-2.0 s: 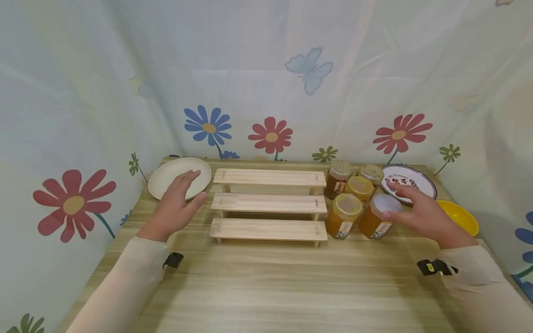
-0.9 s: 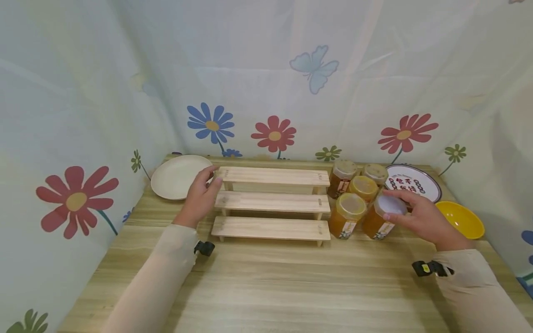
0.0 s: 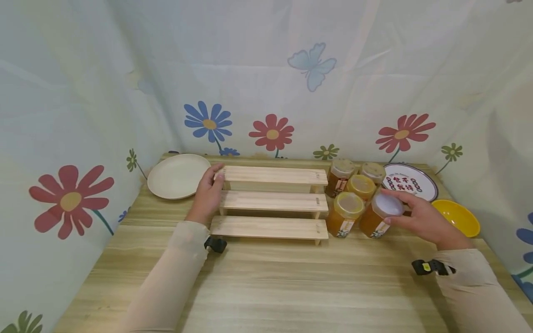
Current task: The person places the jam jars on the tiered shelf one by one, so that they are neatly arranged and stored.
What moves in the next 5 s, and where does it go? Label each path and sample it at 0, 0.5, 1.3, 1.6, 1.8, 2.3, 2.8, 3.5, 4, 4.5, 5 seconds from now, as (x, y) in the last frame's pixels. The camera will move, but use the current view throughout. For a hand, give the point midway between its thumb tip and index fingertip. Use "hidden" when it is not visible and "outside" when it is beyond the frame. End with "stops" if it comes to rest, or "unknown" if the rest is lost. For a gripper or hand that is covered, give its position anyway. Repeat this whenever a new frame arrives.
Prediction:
amber jam jar with white lid: (380, 216) (381, 217) (391, 207) (397, 197) (396, 190) (368, 178) (344, 171) (325, 167) (325, 167) stops
right hand: (374, 203) (373, 204) (386, 193) (392, 182) (391, 174) (364, 161) (339, 153) (319, 150) (318, 149) stops

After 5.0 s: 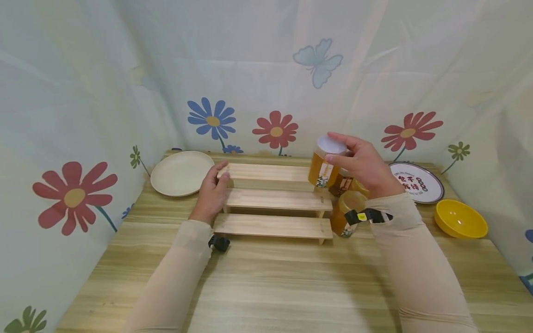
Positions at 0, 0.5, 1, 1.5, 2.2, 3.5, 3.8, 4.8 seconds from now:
amber jam jar with white lid: (327, 162) (325, 161) (323, 160) (317, 160) (309, 160) (301, 158) (298, 158) (291, 157)
right hand: (320, 145) (318, 145) (315, 144) (311, 144) (302, 143) (293, 143) (290, 143) (283, 142)

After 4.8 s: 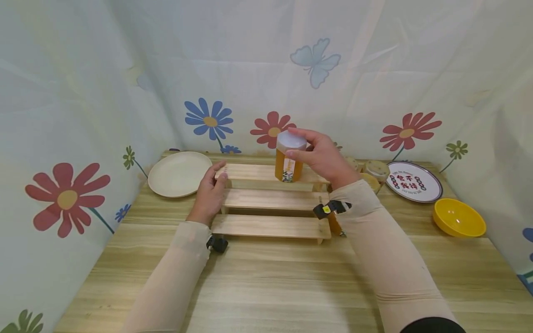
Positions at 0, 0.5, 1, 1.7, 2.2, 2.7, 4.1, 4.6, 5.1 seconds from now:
amber jam jar with white lid: (290, 157) (286, 158) (280, 157) (275, 157) (271, 158) (268, 158) (265, 161) stops
right hand: (281, 142) (277, 142) (272, 142) (266, 141) (261, 142) (258, 142) stops

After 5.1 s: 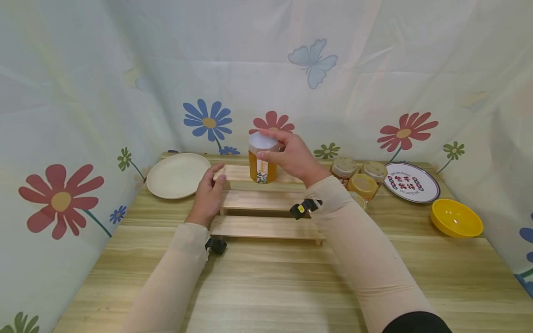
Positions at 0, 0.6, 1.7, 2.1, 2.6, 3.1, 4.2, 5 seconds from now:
amber jam jar with white lid: (263, 158) (260, 157) (255, 157) (252, 157) (248, 158) (244, 157) (238, 155) (238, 155)
right hand: (254, 143) (250, 143) (246, 142) (243, 143) (238, 142) (233, 141) (228, 139) (227, 138)

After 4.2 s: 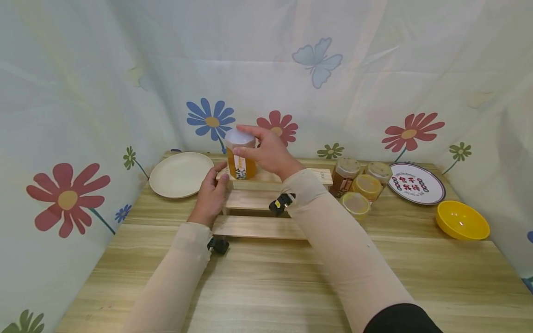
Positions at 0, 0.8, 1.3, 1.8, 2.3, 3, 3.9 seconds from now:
right hand: (231, 138) (231, 138) (236, 139) (269, 161) (317, 184) (340, 201) (340, 206)

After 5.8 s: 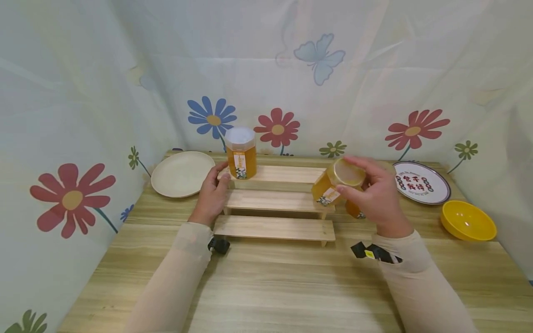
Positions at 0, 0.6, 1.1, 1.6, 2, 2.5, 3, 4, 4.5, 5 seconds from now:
amber jam jar with yellowish lid: (337, 183) (337, 179) (336, 179) (335, 178) (334, 175) (333, 170) (330, 167) (326, 165) (323, 162) (321, 161)
right hand: (333, 172) (333, 172) (330, 171) (331, 168) (328, 163) (326, 154) (323, 150) stops

